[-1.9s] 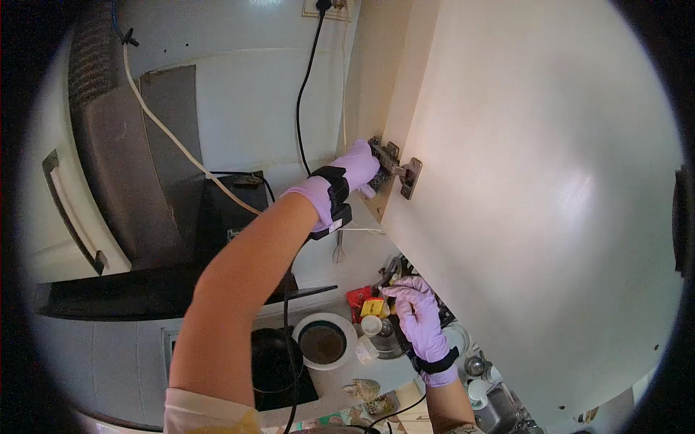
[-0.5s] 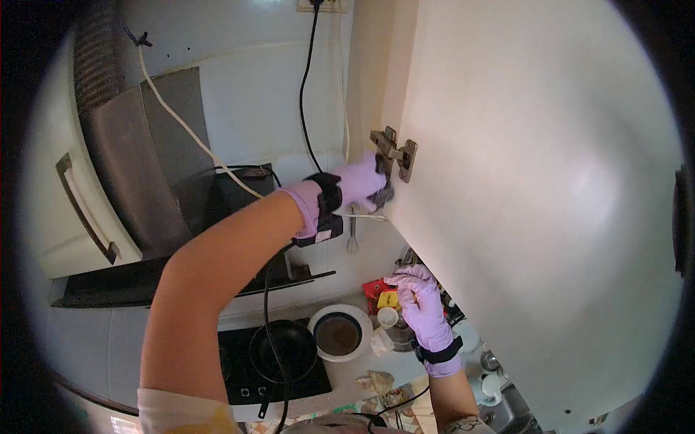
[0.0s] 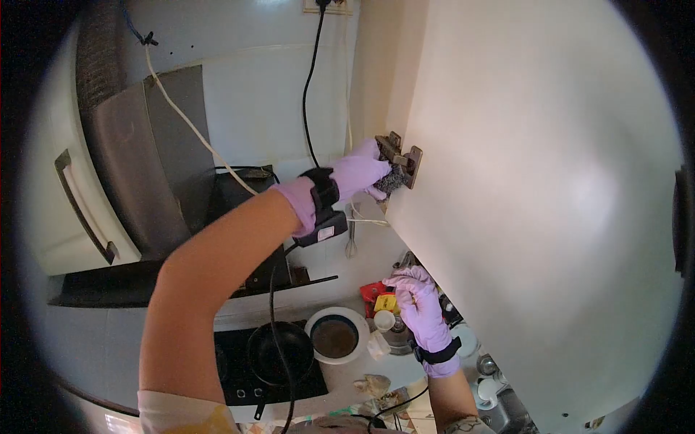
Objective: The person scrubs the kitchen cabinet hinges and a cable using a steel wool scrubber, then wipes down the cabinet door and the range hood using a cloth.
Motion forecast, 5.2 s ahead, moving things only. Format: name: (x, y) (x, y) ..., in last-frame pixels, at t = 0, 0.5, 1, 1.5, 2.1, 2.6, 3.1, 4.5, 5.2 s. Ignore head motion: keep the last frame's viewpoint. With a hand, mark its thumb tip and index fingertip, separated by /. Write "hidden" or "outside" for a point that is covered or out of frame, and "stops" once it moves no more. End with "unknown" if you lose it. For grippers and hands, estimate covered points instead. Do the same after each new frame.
steel wool scrubber: (391, 177) (370, 180) (363, 163) (376, 162) (388, 194) (387, 194) (385, 210) (373, 186) (376, 189)
left hand: (387, 164)/(389, 157) (368, 179)/(365, 160) (348, 158)/(352, 137) (382, 168)/(374, 160) (389, 188)/(378, 176) (387, 182)/(381, 181) (390, 200)/(382, 191) (375, 173)/(364, 156) (378, 184)/(373, 162)

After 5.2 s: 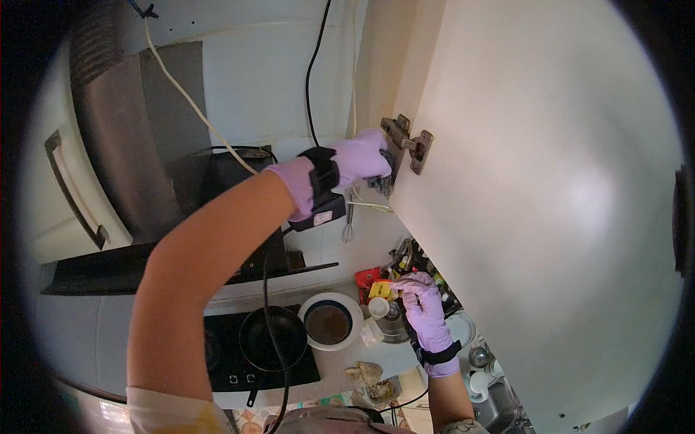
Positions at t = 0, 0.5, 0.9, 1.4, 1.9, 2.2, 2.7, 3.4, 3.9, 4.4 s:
steel wool scrubber: (383, 176) (376, 185) (378, 232) (375, 225) (375, 219) (343, 207) (336, 202) (377, 211) (364, 213) (377, 222)
white cable: (248, 166) (248, 166) (248, 166) (266, 178) (253, 172) (239, 171) (236, 164) (236, 156) (220, 162) (229, 171)
left hand: (386, 171)/(381, 147) (382, 167)/(372, 152) (385, 208)/(379, 195) (350, 208)/(349, 195) (324, 196)/(318, 190) (300, 195)/(299, 191) (303, 185)/(304, 185) (296, 187)/(294, 185) (277, 194)/(278, 193) (286, 210)/(287, 207)
right hand: (404, 289)/(396, 287) (392, 263)/(407, 219) (370, 242)/(379, 226) (385, 223)/(376, 217) (386, 223)/(375, 214) (351, 206)/(338, 200) (340, 184)/(324, 184) (377, 203)/(372, 205) (364, 206)/(356, 206) (382, 213)/(374, 216)

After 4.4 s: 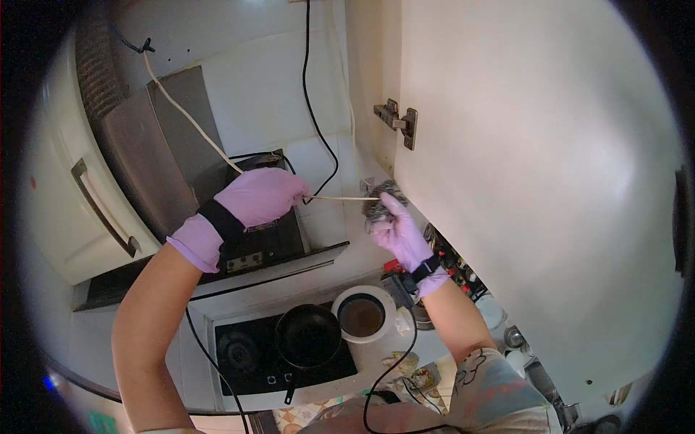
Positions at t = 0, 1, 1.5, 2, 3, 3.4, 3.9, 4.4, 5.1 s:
steel wool scrubber: (382, 202) (351, 190) (370, 189) (330, 189) (345, 196) (339, 192) (348, 190) (343, 192) (274, 163)
white cable: (240, 171) (238, 175) (249, 170) (238, 176) (263, 172) (268, 156) (274, 155) (279, 153) (292, 165)
left hand: (293, 198)/(295, 197) (288, 193)/(291, 191) (296, 187)/(298, 186) (314, 188)/(311, 176) (333, 201)/(326, 177) (320, 176)/(337, 159) (344, 198)/(350, 160) (331, 186)/(329, 177) (262, 165)/(261, 151)
right hand: (385, 193)/(378, 197) (354, 179)/(343, 186) (363, 205)/(376, 171) (337, 195)/(334, 169) (358, 190)/(356, 182) (359, 189)/(358, 179) (362, 189)/(358, 176) (356, 192)/(350, 184) (350, 192)/(346, 183)

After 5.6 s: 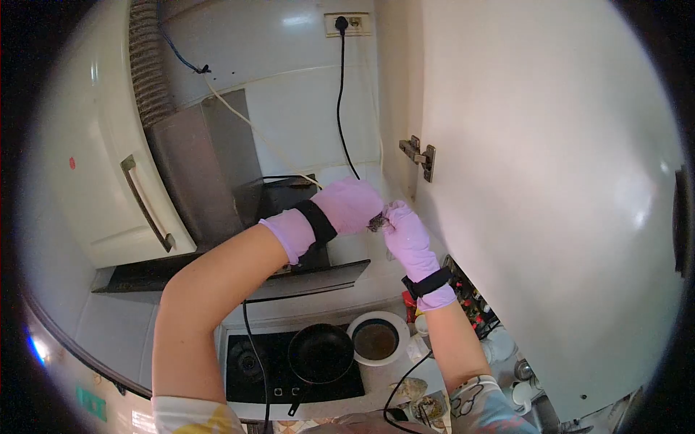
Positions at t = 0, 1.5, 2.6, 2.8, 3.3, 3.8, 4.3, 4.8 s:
steel wool scrubber: (376, 221) (356, 213) (317, 186) (323, 187) (249, 130) (272, 173) (335, 184) (253, 136)
white cable: (313, 181) (300, 172) (239, 145) (259, 153) (277, 144) (292, 162) (275, 158) (275, 142)
left hand: (364, 218)/(359, 208) (348, 206)/(343, 195) (302, 176)/(300, 170) (309, 177)/(304, 173) (238, 121)/(236, 118) (267, 159)/(270, 146) (319, 178)/(316, 175) (244, 125)/(247, 119)
right hand: (387, 219)/(381, 205) (382, 213)/(378, 207) (332, 172)/(335, 172) (335, 178)/(335, 177) (349, 177)/(352, 176) (354, 167)/(353, 166) (340, 178)/(342, 178) (349, 171)/(352, 170)

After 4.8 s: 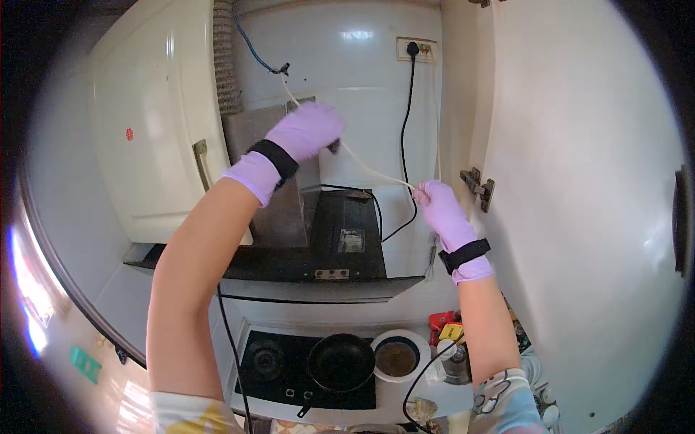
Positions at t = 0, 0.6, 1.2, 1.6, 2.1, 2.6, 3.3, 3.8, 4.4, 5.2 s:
steel wool scrubber: (333, 145) (393, 189) (341, 133) (340, 148) (352, 131) (326, 111) (326, 121) (348, 130) (383, 155) (361, 142)
white cable: (353, 155) (356, 149) (355, 152) (351, 128) (313, 93) (349, 118) (348, 118) (364, 131) (341, 115) (380, 147)
left hand: (327, 134)/(329, 129) (388, 185)/(384, 178) (334, 119)/(331, 114) (333, 127)/(333, 121) (348, 127)/(343, 121) (319, 96)/(320, 92) (323, 103)/(321, 100) (341, 117)/(337, 115) (378, 136)/(376, 133) (355, 129)/(356, 125)
right hand: (416, 192)/(417, 192) (413, 197)/(414, 194) (389, 177)/(391, 168) (356, 143)/(359, 139) (362, 125)/(361, 126) (367, 131)/(366, 134) (367, 130)/(366, 134) (389, 150)/(389, 150) (386, 140)/(385, 140) (424, 177)/(424, 175)

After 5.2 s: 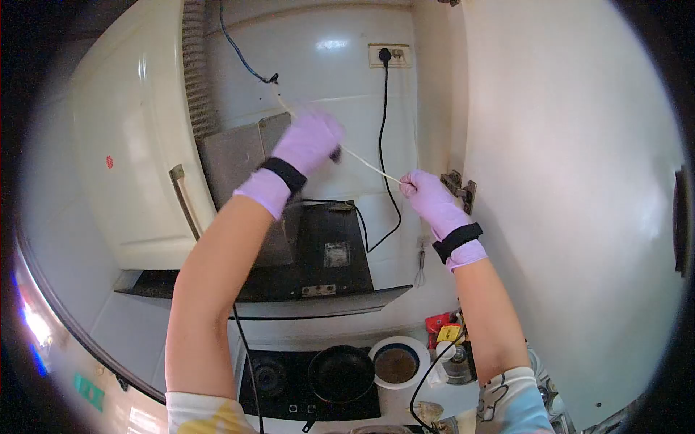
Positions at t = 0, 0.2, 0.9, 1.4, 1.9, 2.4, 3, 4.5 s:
steel wool scrubber: (336, 154) (396, 194) (310, 131) (339, 175) (360, 204) (375, 210) (426, 252) hidden
white cable: (355, 157) (345, 156) (357, 159) (363, 182) (374, 210) (319, 190) (335, 211) (335, 211)
left hand: (329, 142)/(329, 138) (390, 178)/(389, 174) (306, 126)/(306, 121) (327, 156)/(342, 137) (347, 207)/(351, 187) (370, 225)/(375, 184) (384, 239)/(391, 210) (436, 318)/(430, 292)
right hand: (403, 184)/(403, 182) (400, 179)/(400, 177) (398, 193)/(401, 193) (398, 202)/(399, 199) (398, 233)/(393, 212) (373, 222)/(379, 204) (425, 266)/(436, 252) (432, 210)/(429, 206)

